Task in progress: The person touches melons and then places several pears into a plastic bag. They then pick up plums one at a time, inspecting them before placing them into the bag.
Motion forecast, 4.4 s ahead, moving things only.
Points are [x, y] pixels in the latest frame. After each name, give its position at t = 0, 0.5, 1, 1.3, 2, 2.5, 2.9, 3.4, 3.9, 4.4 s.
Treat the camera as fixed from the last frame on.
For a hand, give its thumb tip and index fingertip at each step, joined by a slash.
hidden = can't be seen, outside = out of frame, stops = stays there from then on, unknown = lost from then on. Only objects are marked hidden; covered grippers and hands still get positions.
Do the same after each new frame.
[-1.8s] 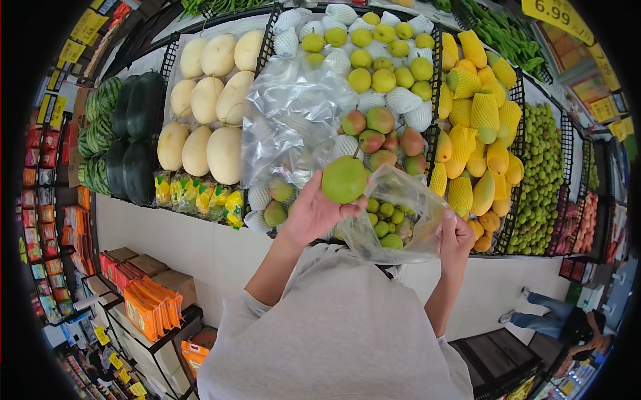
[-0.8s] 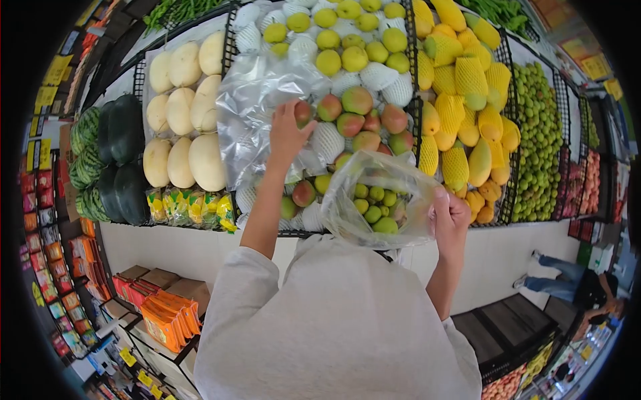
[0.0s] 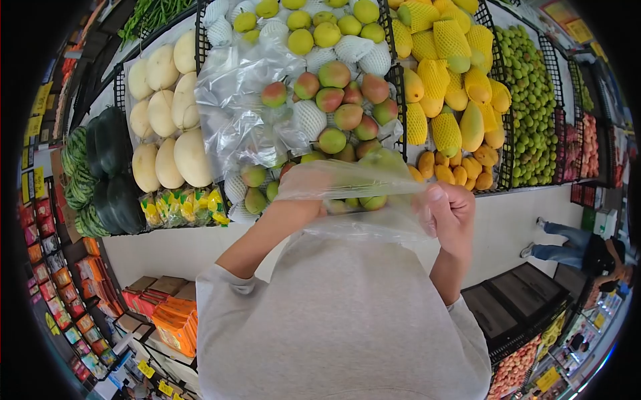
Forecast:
clear plastic bag of fruit: [356, 198] [359, 198] [375, 189] [362, 185] [340, 187] [355, 181] [424, 106] [431, 118] [375, 161] [377, 188]
red-green pear: hidden hidden [341, 202] [268, 145] [270, 144] [264, 156] [305, 175] [353, 182] [344, 188] hidden
left hand: [328, 204]/[333, 177] [382, 213]/[387, 205] [332, 212]/[367, 177] [237, 146]/[278, 112] [265, 156]/[280, 123] [267, 159]/[265, 142] [318, 187]/[300, 160] [358, 198]/[348, 172] [301, 163]/[291, 147] [367, 197]/[368, 179]
right hand: [432, 187]/[434, 219] [417, 194]/[424, 225] [433, 171]/[429, 201] [429, 165]/[424, 197] [381, 213]/[388, 203] [465, 162]/[448, 201] [599, 154]/[543, 196] [559, 139]/[526, 183] [487, 189]/[464, 229] [441, 182]/[435, 218]

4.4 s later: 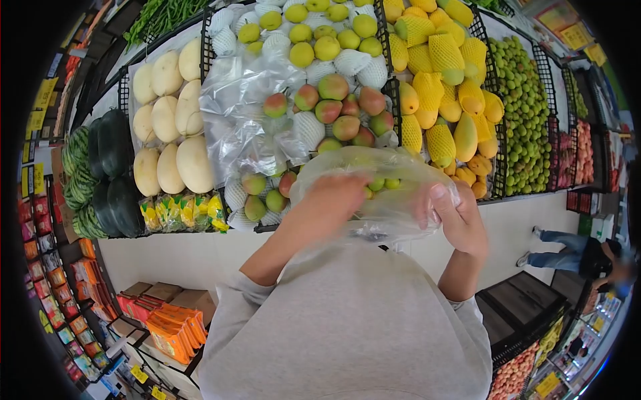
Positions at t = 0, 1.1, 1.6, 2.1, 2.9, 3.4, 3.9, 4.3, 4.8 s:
clear plastic bag of fruit: [373, 192] [412, 191] [406, 191] [396, 196] [437, 209] [546, 214] [587, 212] [587, 208] [578, 203]
green plum: hidden hidden [395, 196] [369, 190] [388, 187] [509, 202] [568, 212] [531, 157] hidden
left hand: [364, 204]/[364, 186] [383, 167]/[380, 151] [387, 204]/[388, 176] [347, 186]/[373, 182] [373, 170]/[395, 169] [498, 180]/[497, 171] [569, 200]/[566, 212] [533, 163]/[532, 153] [503, 148]/[509, 142]
right hand: [432, 185]/[427, 220] [457, 186]/[452, 211] [454, 180]/[452, 204] [451, 189]/[446, 215] [528, 239]/[496, 264] [569, 243]/[554, 253] [598, 229]/[588, 236] [602, 225]/[591, 235] [597, 223]/[587, 232]

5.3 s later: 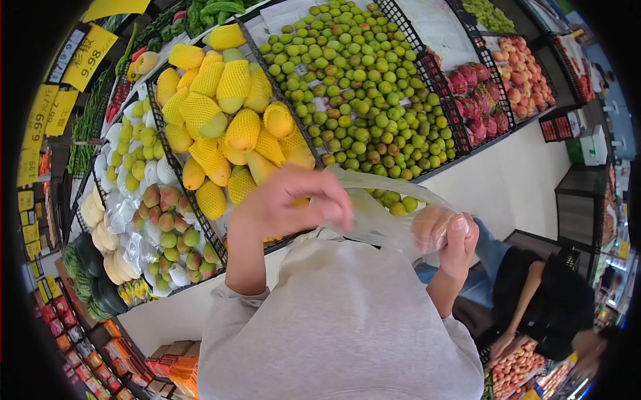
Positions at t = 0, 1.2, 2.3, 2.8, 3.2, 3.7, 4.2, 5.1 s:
clear plastic bag of fruit: [386, 208] [383, 219] [418, 211] [455, 189] [463, 183] [474, 165] [475, 130] [481, 127]
left hand: [338, 214]/[347, 213] [367, 216]/[373, 191] [325, 158]/[327, 141] [366, 171]/[354, 157] [418, 181]/[401, 165] [443, 167]/[442, 160] [441, 120]/[440, 122] [449, 119]/[443, 114]
right hand: [459, 216]/[435, 244] [462, 223]/[434, 254] [503, 235]/[471, 258] [525, 198]/[503, 223] [522, 174]/[510, 201] [514, 143]/[512, 172] [515, 119]/[511, 147] [498, 132]/[500, 123]

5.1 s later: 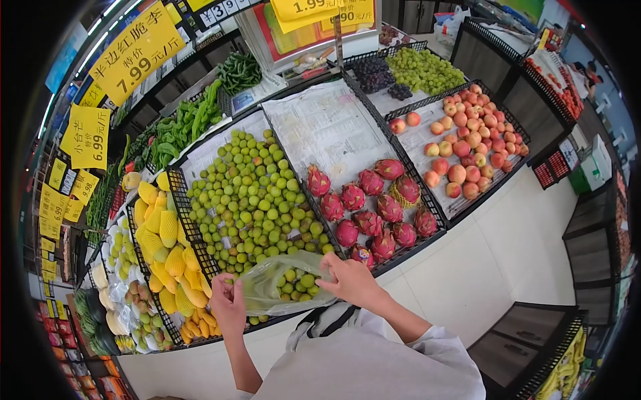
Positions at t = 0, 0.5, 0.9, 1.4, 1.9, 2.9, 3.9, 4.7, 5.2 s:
clear plastic bag of fruit: [285, 283] [287, 284] [284, 289] [274, 287] [274, 289] [277, 287] [278, 284] [270, 287] [258, 288]
yellow-green plum: hidden hidden hidden hidden hidden [209, 269] [216, 256] hidden hidden
left hand: [239, 283]/[232, 280] [300, 302]/[300, 292] [300, 287]/[298, 267] [290, 280]/[294, 274] [289, 281]/[285, 269] [198, 271]/[212, 262] [222, 256]/[225, 254] [287, 289]/[284, 279] [304, 284]/[304, 271]
right hand: [321, 280]/[328, 267] [314, 271]/[324, 273] [304, 269]/[315, 273] [293, 270]/[306, 275] [303, 272]/[314, 278] [305, 254]/[313, 267] [307, 251]/[317, 266] [308, 261]/[312, 264] [290, 281]/[290, 282]

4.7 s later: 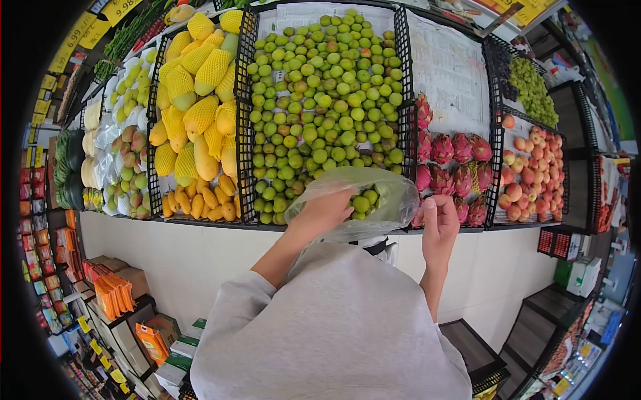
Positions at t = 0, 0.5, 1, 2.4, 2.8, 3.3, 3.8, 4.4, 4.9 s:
clear plastic bag of fruit: [356, 205] [359, 205] [374, 213] [388, 213] [383, 206] [374, 190] [380, 191] [379, 205] [359, 209]
green plum: hidden hidden [381, 187] [409, 193] [383, 195] [354, 144] hidden hidden hidden
left hand: [352, 210]/[351, 195] [361, 209]/[366, 194] [370, 183]/[385, 167] [392, 204]/[394, 176] [386, 208]/[390, 177] [354, 153]/[357, 134] [346, 149]/[350, 133] [374, 209]/[375, 200] [350, 208]/[346, 194]
right hand: [427, 201]/[425, 205] [411, 218]/[411, 220] [394, 209]/[403, 193] [397, 214]/[421, 181] [383, 214]/[397, 187] [395, 206]/[403, 199] [415, 201]/[421, 197] [386, 215]/[397, 209] [343, 249]/[346, 228]

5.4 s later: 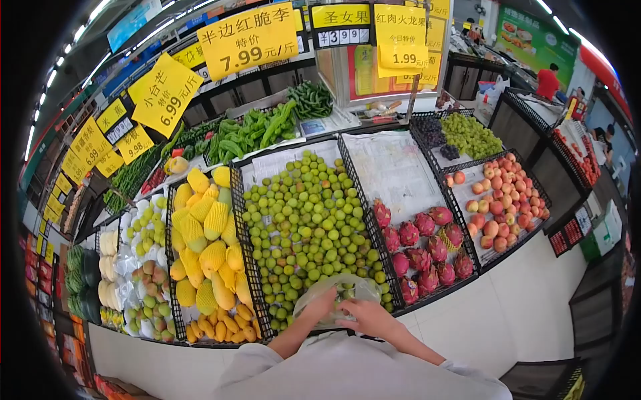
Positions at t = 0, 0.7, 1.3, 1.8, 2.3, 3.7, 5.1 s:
clear plastic bag of fruit: [339, 300] [339, 293] [333, 292] [332, 293] [331, 294] [329, 288] [352, 278]
green plum: hidden hidden [330, 281] [334, 278] [346, 276] [284, 253] hidden
left hand: [334, 302]/[331, 294] [341, 287]/[335, 276] [329, 281]/[333, 269] [341, 290]/[328, 271] [346, 289]/[337, 269] [272, 247]/[289, 248] [352, 293]/[355, 287]
right hand: [339, 323]/[340, 309] [346, 312]/[346, 294] [339, 292]/[341, 276] [344, 281]/[342, 273] [351, 281]/[349, 270] [338, 298]/[344, 296] [381, 311]/[384, 300]

